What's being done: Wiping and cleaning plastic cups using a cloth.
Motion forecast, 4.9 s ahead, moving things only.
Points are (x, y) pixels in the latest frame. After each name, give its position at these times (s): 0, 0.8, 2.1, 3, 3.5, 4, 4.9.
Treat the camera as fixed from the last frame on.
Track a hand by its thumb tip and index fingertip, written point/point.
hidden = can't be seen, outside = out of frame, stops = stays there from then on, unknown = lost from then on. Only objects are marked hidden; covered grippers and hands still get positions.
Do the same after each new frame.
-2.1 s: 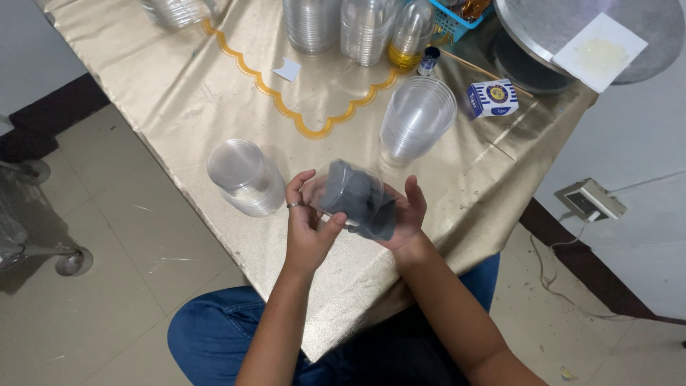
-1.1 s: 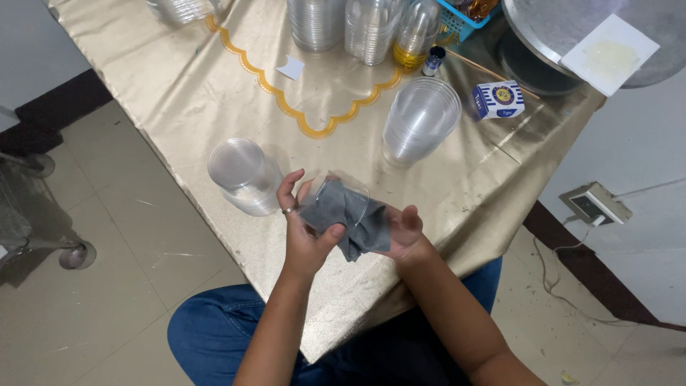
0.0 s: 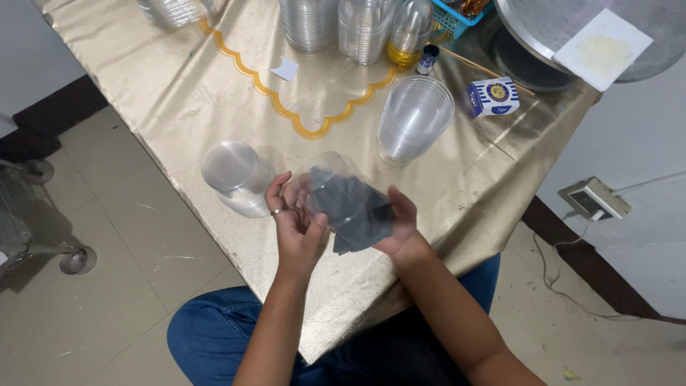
clear plastic cup: (325, 193) (327, 201) (322, 208) (326, 210) (320, 207) (318, 209) (311, 209)
gray cloth: (354, 210) (381, 174) (330, 186) (339, 203) (338, 206) (339, 212) (331, 219)
left hand: (324, 213)/(287, 173) (340, 220)/(305, 177) (340, 222)/(293, 164) (330, 232)/(319, 183) (318, 224)/(289, 193) (329, 222)/(295, 204) (321, 222)/(287, 203)
right hand: (399, 186)/(344, 184) (426, 161)/(378, 145) (332, 205)/(327, 186) (345, 197)/(328, 184) (348, 189)/(329, 187) (343, 189)/(328, 189) (349, 198)/(320, 190)

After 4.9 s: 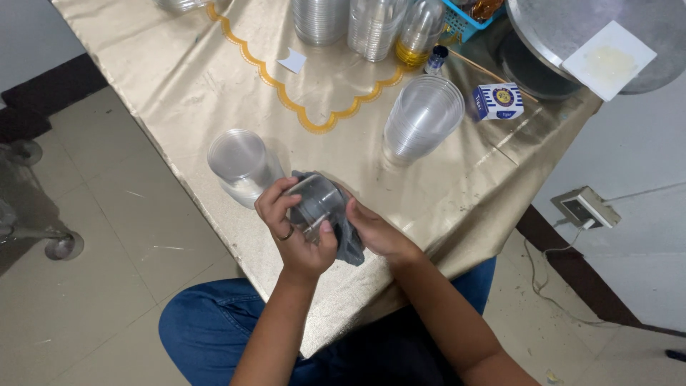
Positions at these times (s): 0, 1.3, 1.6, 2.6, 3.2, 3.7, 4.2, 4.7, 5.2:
clear plastic cup: (316, 205) (317, 198) (335, 207) (334, 197) (329, 192) (340, 192) (347, 191) (347, 186) (344, 192)
gray cloth: (334, 217) (363, 195) (361, 194) (354, 175) (372, 167) (360, 179) (364, 181) stops
left hand: (328, 218)/(296, 197) (342, 203)/(320, 163) (356, 217)/(341, 173) (357, 210)/(312, 169) (357, 206)/(301, 171) (363, 216)/(306, 168) (364, 219)/(317, 159) (338, 199)/(309, 164) (359, 214)/(326, 170)
right hand: (355, 196)/(323, 187) (382, 172)/(356, 158) (373, 181)/(341, 159) (368, 179)/(355, 167) (381, 172)/(370, 162) (389, 173)/(359, 169) (397, 174)/(355, 165) (394, 173)/(352, 166) (385, 170)/(358, 156)

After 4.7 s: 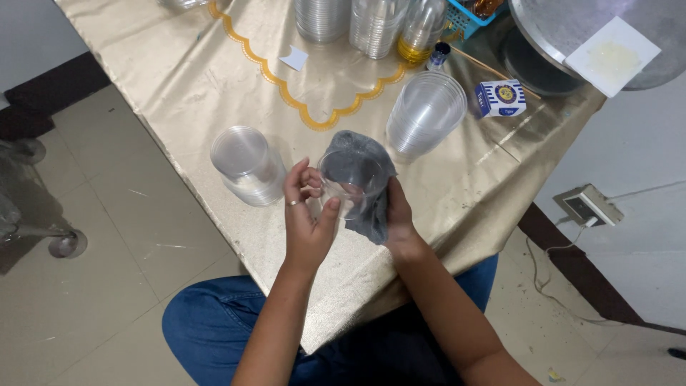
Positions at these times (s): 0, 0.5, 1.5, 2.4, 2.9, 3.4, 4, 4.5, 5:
left hand: (337, 197)/(309, 161) (359, 212)/(326, 168) (339, 208)/(308, 165) (319, 191)/(332, 164) (326, 204)/(328, 162) (327, 205)/(329, 166) (332, 198)/(330, 163) (328, 197)/(331, 166) (330, 191)/(335, 160)
right hand: (395, 170)/(352, 163) (385, 167)/(359, 153) (375, 205)/(352, 176) (358, 214)/(349, 165) (356, 213)/(348, 176) (348, 222)/(344, 185) (363, 190)/(358, 169) (355, 194)/(348, 178) (355, 200)/(353, 173)

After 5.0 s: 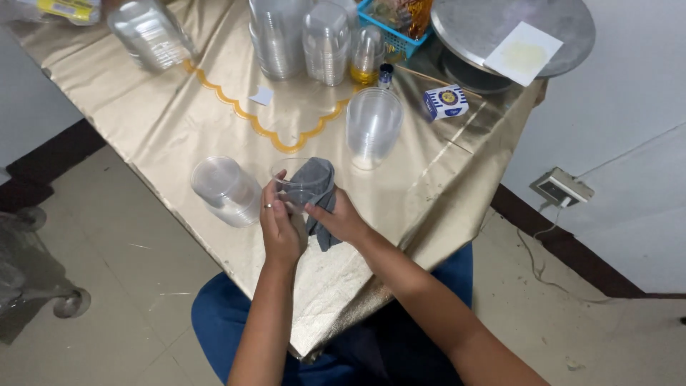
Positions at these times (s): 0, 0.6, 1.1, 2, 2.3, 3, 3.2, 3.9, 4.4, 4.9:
clear plastic cup: (297, 187) (297, 187) (307, 190) (284, 174) (279, 177) (291, 173) (298, 180) (313, 163) (308, 170) (303, 175)
gray cloth: (314, 192) (314, 191) (325, 185) (310, 183) (305, 178) (318, 168) (315, 175) (315, 172) (313, 176) (309, 173)
left hand: (275, 197)/(282, 173) (274, 200)/(276, 173) (294, 208)/(289, 177) (297, 202)/(263, 173) (295, 197)/(254, 173) (305, 199)/(275, 173) (306, 209)/(276, 176) (345, 342)/(342, 321) (342, 329)/(340, 309) unknown
right hand: (307, 206)/(306, 185) (307, 208)/(307, 180) (309, 215)/(304, 199) (312, 200)/(304, 191) (308, 194)/(297, 195) (317, 180)/(297, 167) (323, 187)/(292, 159) (342, 164)/(300, 157) (341, 168)/(299, 158) (330, 166)/(289, 160)

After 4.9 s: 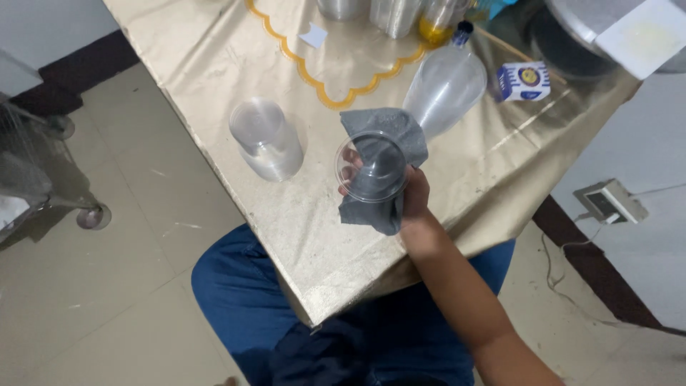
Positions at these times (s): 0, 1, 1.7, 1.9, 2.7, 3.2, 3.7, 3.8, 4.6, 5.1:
clear plastic cup: (372, 168) (406, 100) (471, 81) (469, 81) hidden hidden hidden hidden hidden hidden
gray cloth: (381, 166) (365, 200) (344, 175) (345, 161) (347, 158) (359, 208) (361, 216) (373, 207) (432, 105) (442, 98)
tall stack of clear plastic cups: (445, 89) (445, 89) (445, 89) (445, 89) (447, 90) (393, 107) (367, 139) (370, 142) (394, 147) (403, 148)
right hand: (410, 163)/(357, 147) (372, 164)/(354, 156) (355, 173)/(343, 165) (354, 173)/(345, 161) (351, 171)/(344, 172) (348, 186)/(340, 175) (347, 177)/(357, 153) (372, 161)/(374, 146) (422, 118)/(411, 103) (449, 113)/(441, 96)

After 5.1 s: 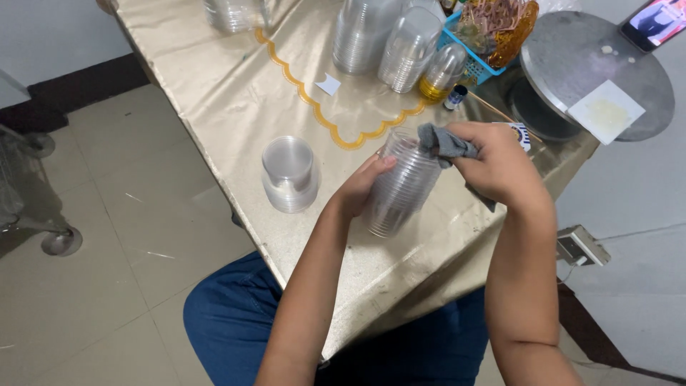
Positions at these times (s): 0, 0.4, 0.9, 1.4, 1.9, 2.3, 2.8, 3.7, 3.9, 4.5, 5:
clear plastic cup: hidden (412, 150) (501, 125) (414, 213) (399, 204) (413, 200) hidden hidden hidden hidden hidden
gray cloth: (447, 145) (448, 150) (550, 137) (430, 215) (415, 204) (428, 207) (429, 198) (550, 186) (454, 211) (438, 222) (440, 217)
tall stack of clear plastic cups: (403, 183) (403, 186) (386, 161) (358, 140) (394, 149) (414, 157) (414, 155) (402, 155) (414, 158) (401, 158) (405, 144)
left hand: (392, 159)/(413, 147) (396, 161)/(413, 144) (374, 142)/(378, 127) (328, 130)/(345, 114) (386, 147)/(372, 108) (420, 185)/(398, 120) (418, 198)/(396, 122) (412, 177)/(388, 122) (416, 197)/(401, 126) (408, 167)/(386, 133) (420, 179)/(387, 119)
right hand: (453, 156)/(446, 143) (460, 166)/(438, 145) (526, 140)/(536, 129) (403, 224)/(434, 207) (384, 222)/(420, 183) (400, 210)/(435, 177) (405, 198)/(433, 170) (588, 180)/(576, 174) (493, 200)/(487, 201) (468, 209)/(467, 213) (470, 209)/(468, 212)

